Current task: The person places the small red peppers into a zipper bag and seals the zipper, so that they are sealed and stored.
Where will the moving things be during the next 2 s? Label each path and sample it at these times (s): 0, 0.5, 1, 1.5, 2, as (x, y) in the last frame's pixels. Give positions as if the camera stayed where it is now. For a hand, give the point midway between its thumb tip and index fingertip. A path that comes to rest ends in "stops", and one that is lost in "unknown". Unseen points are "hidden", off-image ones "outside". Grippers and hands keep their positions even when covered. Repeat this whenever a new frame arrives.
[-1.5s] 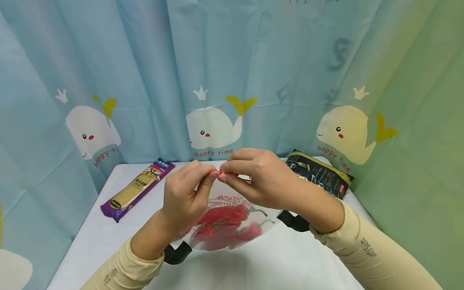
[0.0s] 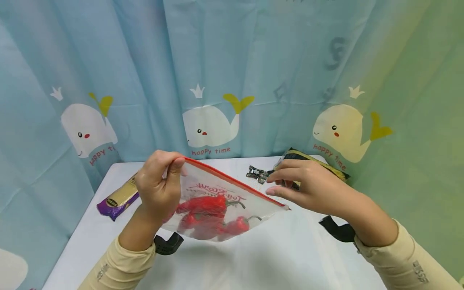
clear zipper bag of red peppers: (216, 206) (211, 208) (219, 191) (229, 213) (230, 238)
left hand: (191, 159) (183, 160) (192, 211) (191, 207) (200, 222)
right hand: (277, 192) (240, 182) (243, 165) (279, 191) (279, 226)

